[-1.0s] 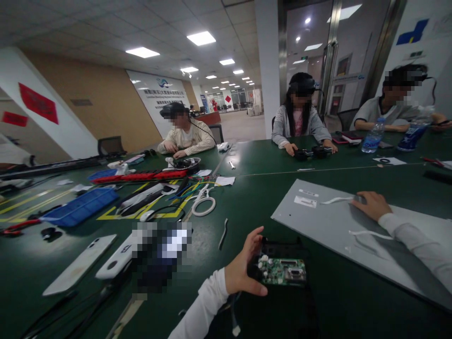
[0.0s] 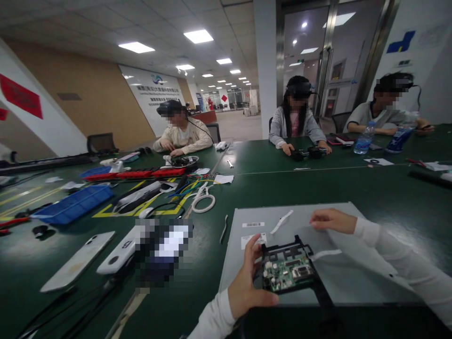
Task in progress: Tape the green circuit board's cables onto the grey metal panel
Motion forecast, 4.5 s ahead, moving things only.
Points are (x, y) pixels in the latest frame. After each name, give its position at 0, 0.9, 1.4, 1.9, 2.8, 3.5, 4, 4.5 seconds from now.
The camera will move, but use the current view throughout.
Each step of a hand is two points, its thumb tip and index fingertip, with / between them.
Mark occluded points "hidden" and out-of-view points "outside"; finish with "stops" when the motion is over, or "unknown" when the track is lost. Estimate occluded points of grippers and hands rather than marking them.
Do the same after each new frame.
green circuit board in black bracket: (287, 270) (310, 246) (314, 242) (312, 238) (310, 238) (303, 236) (301, 233) (298, 234)
white tape strip: (281, 221) (281, 221) (281, 221) (292, 213) (280, 192) (270, 205) (262, 215) (251, 211)
white tape strip: (326, 253) (345, 233) (343, 210) (338, 212) (337, 205) (321, 205) (316, 202) (274, 223)
left hand: (276, 306)/(259, 234) (303, 274)/(283, 219) (313, 266)/(296, 216) (295, 231)/(287, 210) (277, 203)/(272, 196) (279, 292)/(274, 237) (262, 235)/(258, 217) (251, 221)/(248, 213)
right hand: (313, 225)/(311, 226) (337, 228)/(333, 218) (345, 218)/(343, 209) (339, 220)/(337, 212) (331, 234)/(327, 213) (313, 253)/(310, 217) (311, 229)/(307, 211) (289, 235)/(280, 227)

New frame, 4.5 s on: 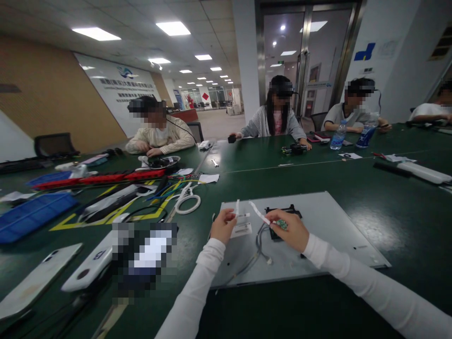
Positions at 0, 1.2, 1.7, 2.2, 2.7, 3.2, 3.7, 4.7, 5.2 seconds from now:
white tape strip: (259, 213) (282, 207) (281, 206) (280, 206) (280, 209) (280, 210) (280, 210) (266, 224) (265, 229)
white tape strip: (211, 224) (211, 224) (211, 224) (213, 222) (214, 220) (222, 213) (228, 216) stops
left hand: (238, 218)/(234, 211) (270, 261)/(277, 251) unknown
right hand: (274, 225)/(266, 220) (287, 214)/(285, 210) (288, 214)/(286, 210) (288, 213)/(285, 210) (286, 216)/(284, 212) (287, 217)/(284, 213) (286, 216)/(284, 213) (285, 235)/(278, 238) (282, 239)/(276, 239)

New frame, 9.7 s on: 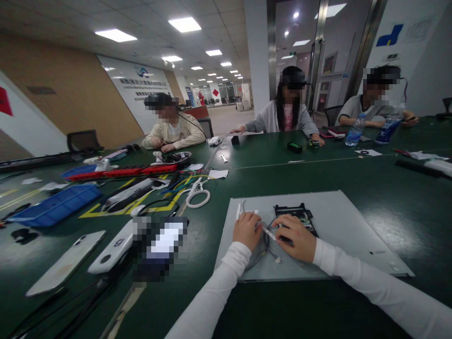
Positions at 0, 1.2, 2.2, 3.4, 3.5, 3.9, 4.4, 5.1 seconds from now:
right hand: (280, 241)/(279, 241) (279, 242)/(276, 242) (279, 241)/(274, 244) (279, 242)/(271, 241) (280, 242)/(271, 241) (280, 244)/(271, 240) (281, 248)/(269, 239) (287, 245)/(274, 243)

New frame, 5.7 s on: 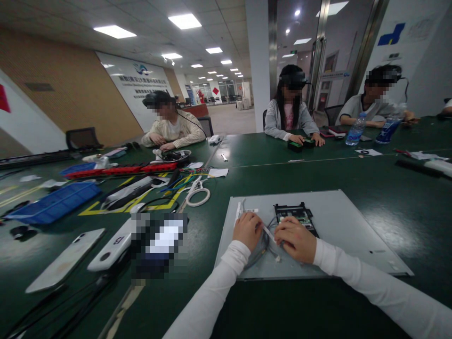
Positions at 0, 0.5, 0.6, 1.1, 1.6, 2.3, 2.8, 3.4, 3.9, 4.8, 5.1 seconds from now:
white tape strip: (243, 204) (243, 204) (243, 204) (243, 204) (241, 209) (245, 219) (260, 228) (297, 232) (311, 232) (316, 230) (317, 230)
left hand: (261, 225)/(262, 225) (261, 226)/(262, 225) (261, 225)/(262, 225) (250, 219)/(253, 215) (240, 218)/(240, 217) (248, 217)/(251, 216) (266, 225)/(269, 224) (282, 238)/(289, 234) (294, 247)/(299, 234) (302, 254)/(310, 244) (302, 254)/(311, 244)
right hand: (286, 242)/(278, 245) (285, 244)/(280, 248) (285, 244)/(280, 248) (285, 245)/(280, 249) (286, 246)/(278, 248) (287, 241)/(274, 236) (286, 229)/(281, 227) (312, 229)/(310, 229) (328, 229)/(326, 228) stops

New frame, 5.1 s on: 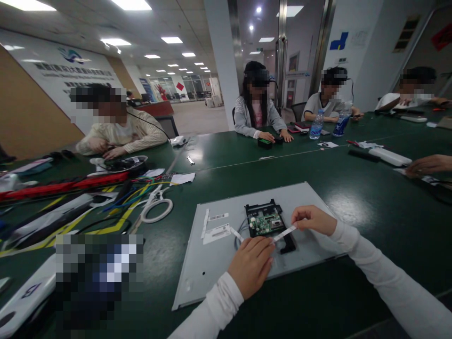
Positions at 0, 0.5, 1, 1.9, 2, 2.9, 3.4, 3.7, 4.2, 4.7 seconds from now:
left hand: (271, 261)/(279, 248) (273, 264)/(282, 250) (275, 267)/(283, 252) (276, 268)/(283, 251) (276, 269)/(283, 251) (279, 274)/(284, 249) stops

